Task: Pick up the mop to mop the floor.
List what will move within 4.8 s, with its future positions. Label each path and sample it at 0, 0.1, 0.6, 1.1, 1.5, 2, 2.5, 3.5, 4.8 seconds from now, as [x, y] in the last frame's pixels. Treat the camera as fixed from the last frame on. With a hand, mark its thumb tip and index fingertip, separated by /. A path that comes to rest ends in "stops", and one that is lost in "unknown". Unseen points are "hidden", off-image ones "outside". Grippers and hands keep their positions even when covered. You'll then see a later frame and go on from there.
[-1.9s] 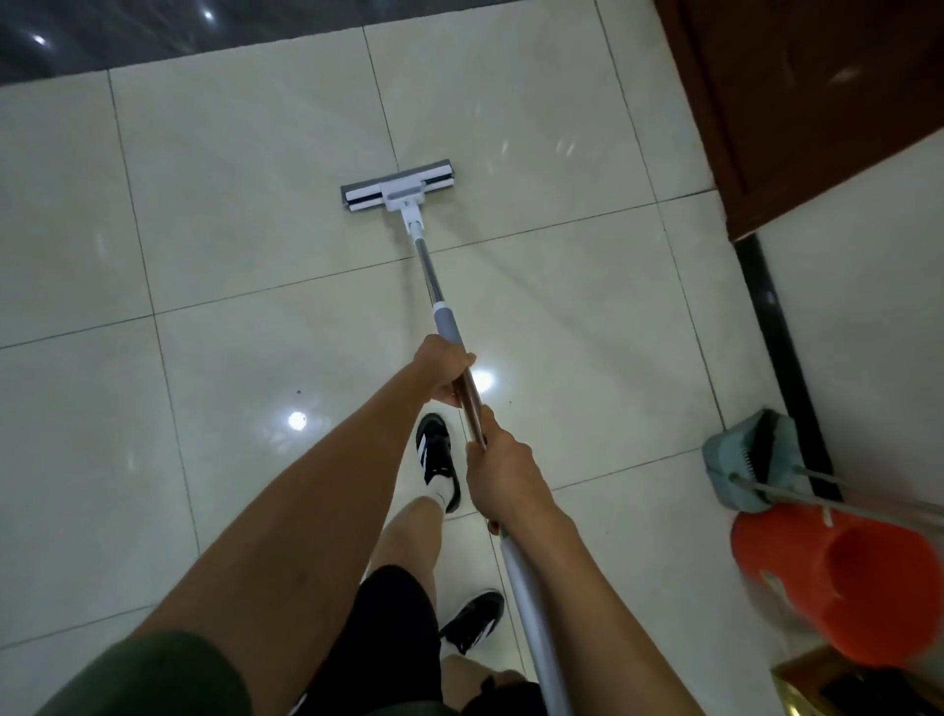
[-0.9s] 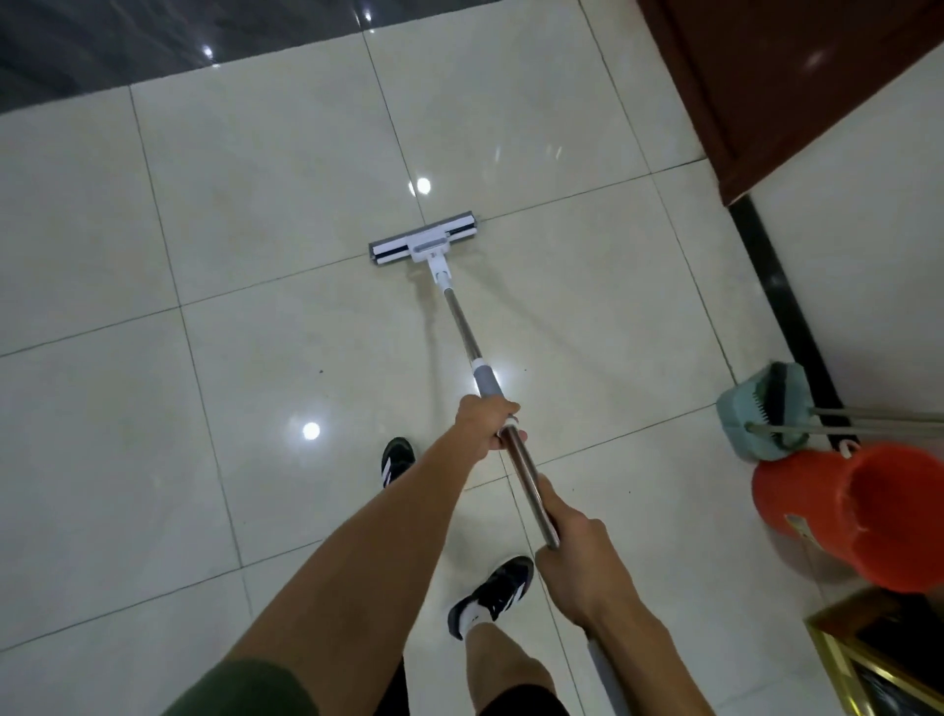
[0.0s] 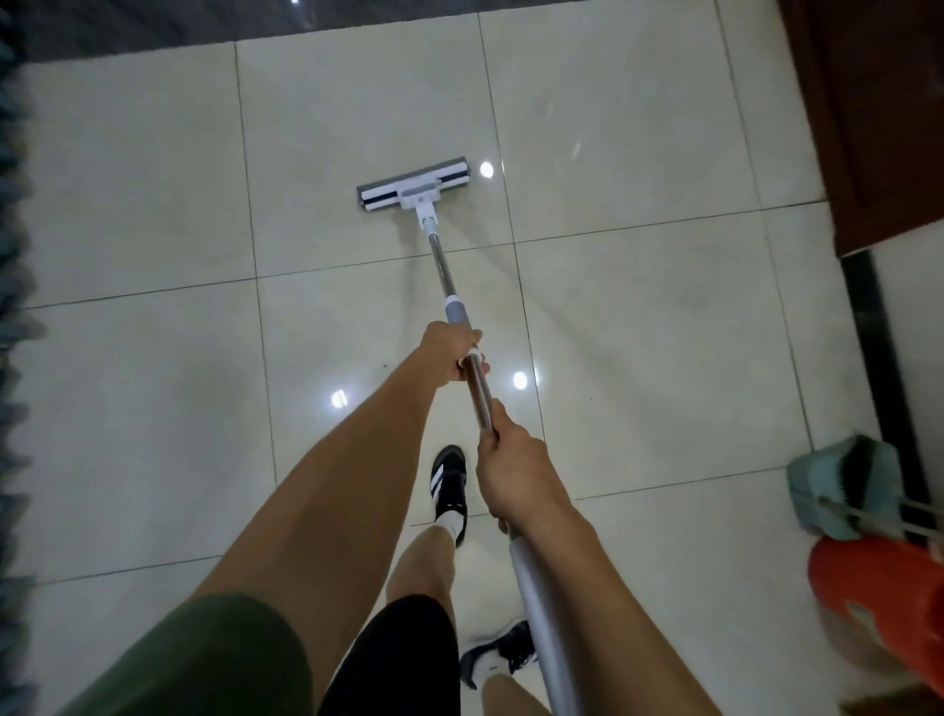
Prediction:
sponge mop with steel and white handle: [457, 314] [474, 349] [610, 573] [673, 628] [664, 480] [673, 250] [628, 353] [441, 642] [685, 261]
left hand: [481, 337]/[472, 341] [498, 371]/[489, 373] [616, 588]/[594, 573] [664, 639]/[640, 623] [655, 499]/[630, 487] [671, 286]/[652, 283] [622, 386]/[604, 375] [443, 653]/[431, 634] [667, 302]/[642, 300]
right hand: [489, 424]/[487, 403] [509, 471]/[509, 441] outside/[647, 710] outside [674, 632]/[659, 604] [668, 340]/[670, 325] [607, 463]/[614, 444] outside [655, 332]/[669, 322]

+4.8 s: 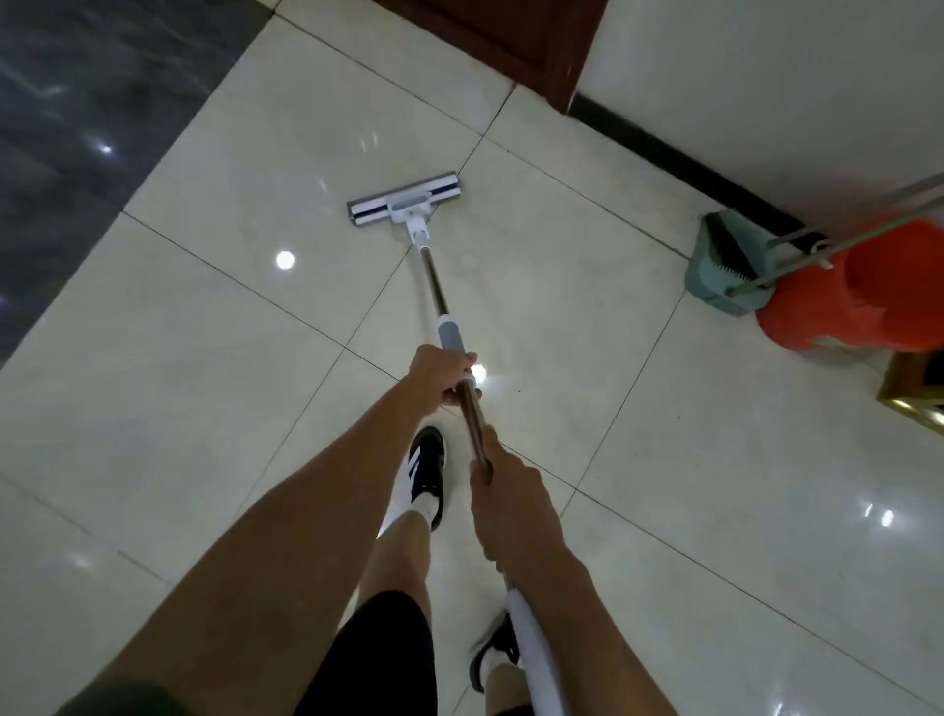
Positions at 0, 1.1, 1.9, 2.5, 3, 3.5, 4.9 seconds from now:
sponge mop with steel and white handle: [451, 337] [546, 329] [723, 306] [832, 85] outside outside outside
left hand: [477, 359]/[460, 367] [556, 352]/[546, 369] [657, 320]/[672, 286] [778, 140]/[757, 135] [872, 0]/outside outside outside
right hand: [478, 456]/[483, 419] [609, 442]/[617, 458] [886, 346]/[862, 339] outside outside outside outside

